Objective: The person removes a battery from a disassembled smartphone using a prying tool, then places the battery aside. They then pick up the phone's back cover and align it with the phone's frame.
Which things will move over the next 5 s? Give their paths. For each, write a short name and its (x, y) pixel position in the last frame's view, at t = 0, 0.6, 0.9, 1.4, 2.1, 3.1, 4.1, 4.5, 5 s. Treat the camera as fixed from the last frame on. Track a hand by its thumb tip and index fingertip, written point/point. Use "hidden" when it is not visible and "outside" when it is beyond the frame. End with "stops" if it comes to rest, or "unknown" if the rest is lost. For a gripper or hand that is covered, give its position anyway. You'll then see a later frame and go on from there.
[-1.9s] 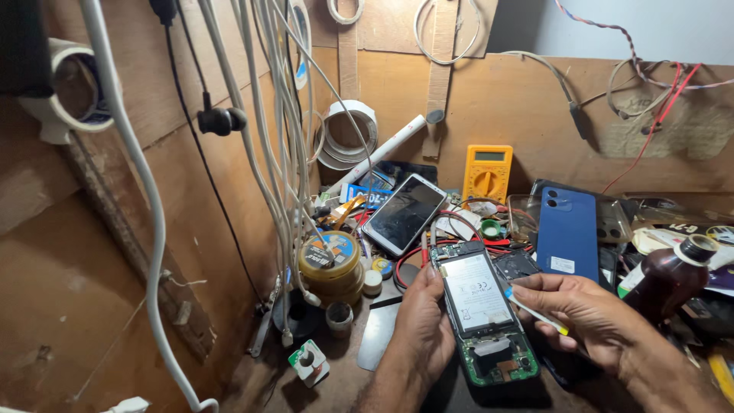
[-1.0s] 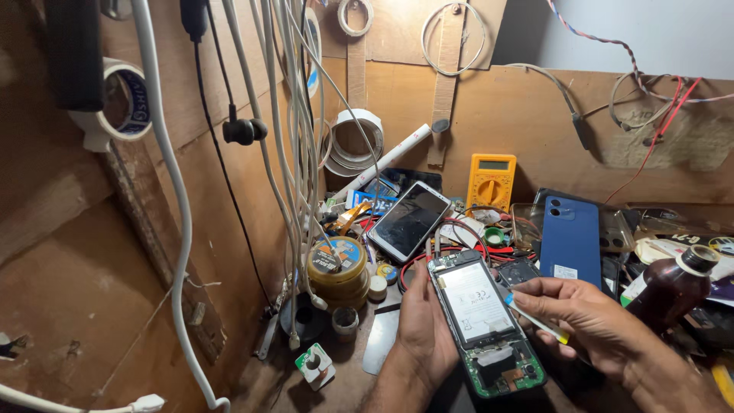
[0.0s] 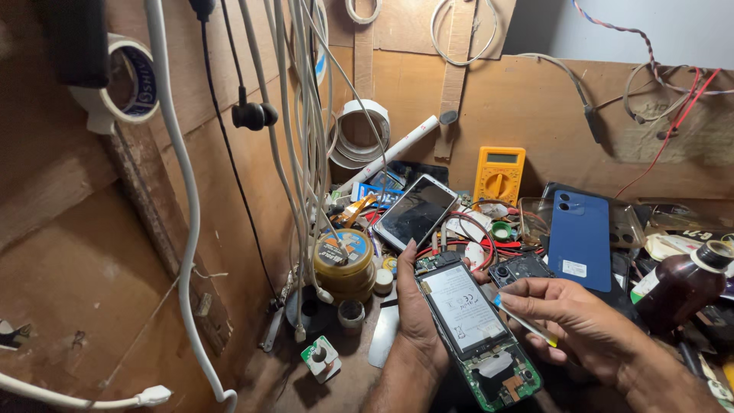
disassembled green smartphone frame: (474, 328) (492, 310) (495, 312) (496, 315) (498, 315) (500, 325) stops
silver phone battery: (463, 307) (486, 289) (486, 290) (489, 297) (491, 296) (495, 306) stops
metal prying tool with blue and yellow bands: (528, 324) (547, 307) (554, 308) hidden hidden (581, 366) (583, 361) (578, 359) (583, 351)
left hand: (406, 240)/(464, 257) (448, 218)/(491, 246) (446, 225)/(490, 248) (437, 227)/(497, 256) (441, 230)/(510, 254) (455, 235)/(517, 267) (458, 233)/(520, 270) (457, 234)/(519, 268) (452, 237)/(512, 269)
right hand: (509, 296)/(505, 307) (505, 275)/(514, 294) (508, 280)/(521, 295) (545, 285)/(533, 282) (536, 309)/(533, 298) (533, 320)/(537, 330) (534, 308)/(537, 327) (534, 311)/(534, 329) (546, 299)/(546, 319)

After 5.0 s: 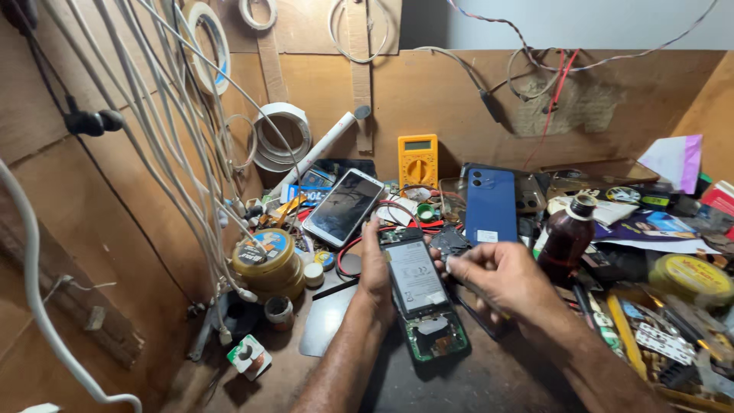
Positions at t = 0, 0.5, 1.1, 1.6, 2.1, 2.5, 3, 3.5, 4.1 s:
metal prying tool with blue and yellow bands: (484, 301) hidden hidden (548, 303) (548, 303) hidden hidden hidden hidden
left hand: (370, 218)/(427, 240) (365, 214)/(423, 239) (364, 216)/(427, 234) (365, 215)/(423, 235) (371, 216)/(426, 234) (371, 214)/(426, 233) (375, 216)/(423, 231) (374, 217)/(421, 220) (376, 216)/(422, 217)
right hand: (454, 261)/(459, 279) (496, 273)/(514, 274) (450, 264)/(442, 270) (444, 267)/(439, 278) (430, 267)/(436, 278) (429, 267)/(435, 276) (430, 268)/(440, 277) (425, 269)/(435, 276) (427, 268)/(435, 275)

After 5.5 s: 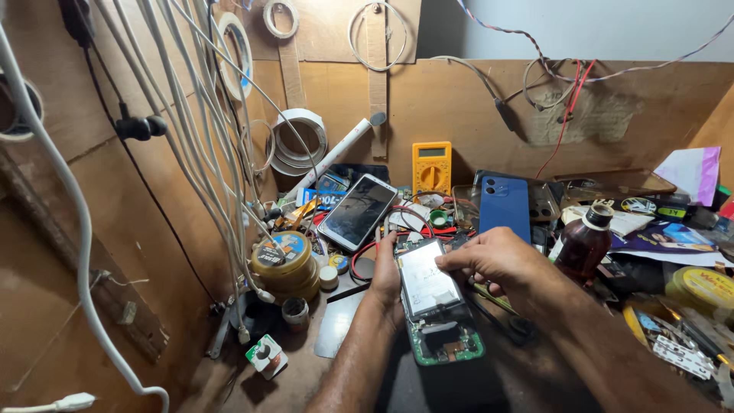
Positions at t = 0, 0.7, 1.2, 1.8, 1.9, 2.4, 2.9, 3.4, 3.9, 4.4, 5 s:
disassembled green smartphone frame: (438, 301) (445, 305) (447, 308) (452, 309) (454, 309) (454, 310) (453, 310) (454, 310) (458, 309) stops
silver phone battery: (429, 279) (440, 283) (443, 285) (445, 286) (448, 287) (448, 286) (449, 288) (450, 288) (456, 290) stops
left hand: (395, 232)/(437, 241) (400, 227)/(447, 239) (396, 223)/(453, 230) (398, 226)/(448, 234) (399, 229)/(445, 236) (401, 230)/(445, 234) (400, 232)/(443, 238) (400, 232)/(444, 239) (402, 232)/(445, 242) stops
right hand: (439, 262)/(446, 273) (432, 269)/(437, 274) (438, 273)/(438, 279) (442, 270)/(443, 278) (441, 272)/(442, 277) (428, 265)/(426, 264) (435, 261)/(435, 261) (440, 262)/(436, 260) (447, 260)/(443, 259) (453, 258)/(445, 258) (454, 257)/(446, 257)

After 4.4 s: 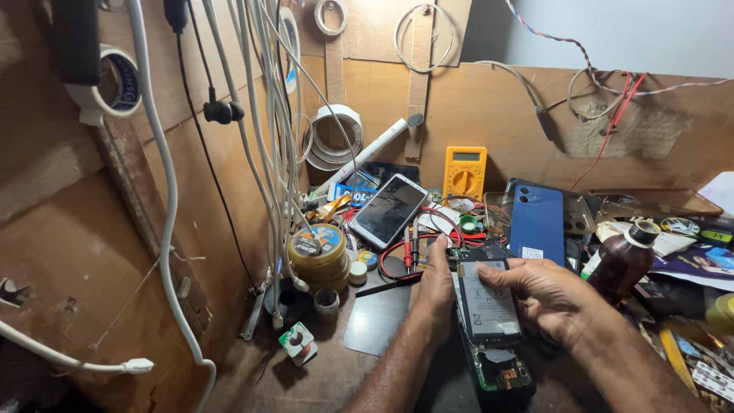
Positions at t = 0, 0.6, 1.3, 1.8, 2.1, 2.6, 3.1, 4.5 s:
silver phone battery: (489, 301) (490, 300) (490, 300) (490, 302) (496, 295) (506, 294) (510, 289) (548, 232)
left hand: (438, 237)/(477, 252) (439, 237)/(479, 257) (442, 239)/(476, 259) (441, 239)/(477, 258) (443, 236)/(486, 254) (444, 238)/(480, 246) (444, 239)/(478, 252) (443, 236)/(502, 267)
right hand: (485, 269)/(476, 267) (487, 268)/(477, 267) (489, 267)/(480, 267) (487, 268)/(479, 270) (491, 263)/(485, 269) (501, 259)/(489, 268) (506, 256)/(497, 262) (558, 198)/(545, 203)

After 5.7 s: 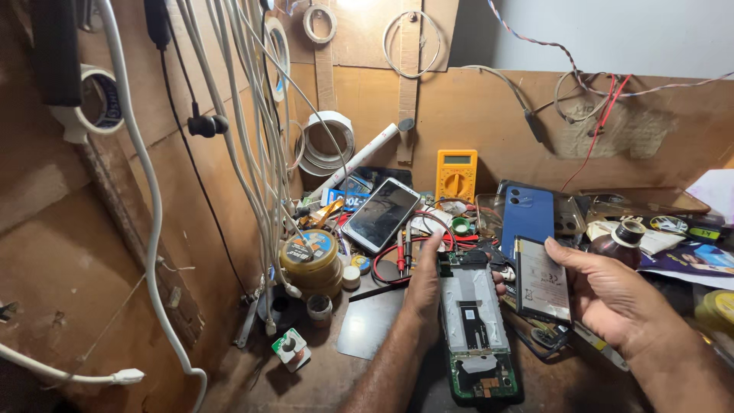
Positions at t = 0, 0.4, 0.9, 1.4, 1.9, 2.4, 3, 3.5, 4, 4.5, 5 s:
disassembled green smartphone frame: (476, 326) (476, 324) (471, 312) (425, 308) (429, 342) (433, 343) (455, 345) stops
silver phone battery: (542, 281) (546, 285) (558, 284) (554, 276) (533, 279) (525, 275) (519, 283) (522, 288) (510, 289) (483, 286) (485, 286)
left hand: (434, 228)/(487, 255) (472, 265)/(472, 265) (435, 264)/(432, 238) (402, 308)/(372, 283) (441, 381)/(374, 323) (456, 382)/(397, 345) (470, 352)/(423, 312) (428, 331)/(447, 274) (479, 304)/(467, 285) (468, 286)/(465, 280) (469, 286)/(468, 280)
right hand: (554, 243)/(538, 246) (557, 248)/(543, 253) (566, 244)/(553, 247) (563, 237)/(546, 239) (539, 240)/(526, 245) (525, 242)/(517, 248) (523, 246)/(516, 254) (525, 249)/(518, 256) (515, 249)/(507, 257) (496, 282)/(486, 282) (502, 282)/(496, 288)

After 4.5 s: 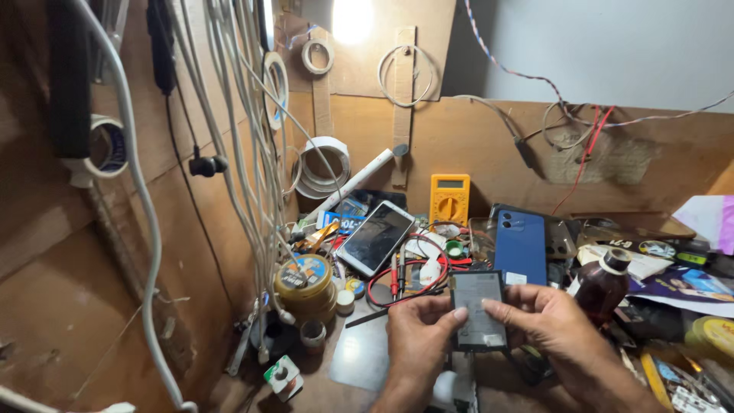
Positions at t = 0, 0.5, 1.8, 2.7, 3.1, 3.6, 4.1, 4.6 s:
silver phone battery: (478, 310) (480, 310) (476, 301) (476, 304) (477, 305) (470, 313) (489, 288) (448, 282)
left hand: (463, 310)/(461, 304) (464, 310)/(463, 304) (460, 303)/(458, 283) (452, 296)/(457, 299) (447, 294)/(455, 305) (443, 282)/(450, 292) (417, 268)/(430, 261) (438, 283)/(449, 288)
right hand: (491, 306)/(481, 306) (497, 306)/(491, 311) (505, 296)/(493, 297) (496, 305)/(490, 305) (497, 306)/(492, 303) (487, 310)/(485, 307) (501, 289)/(502, 284) (445, 317)/(448, 296)

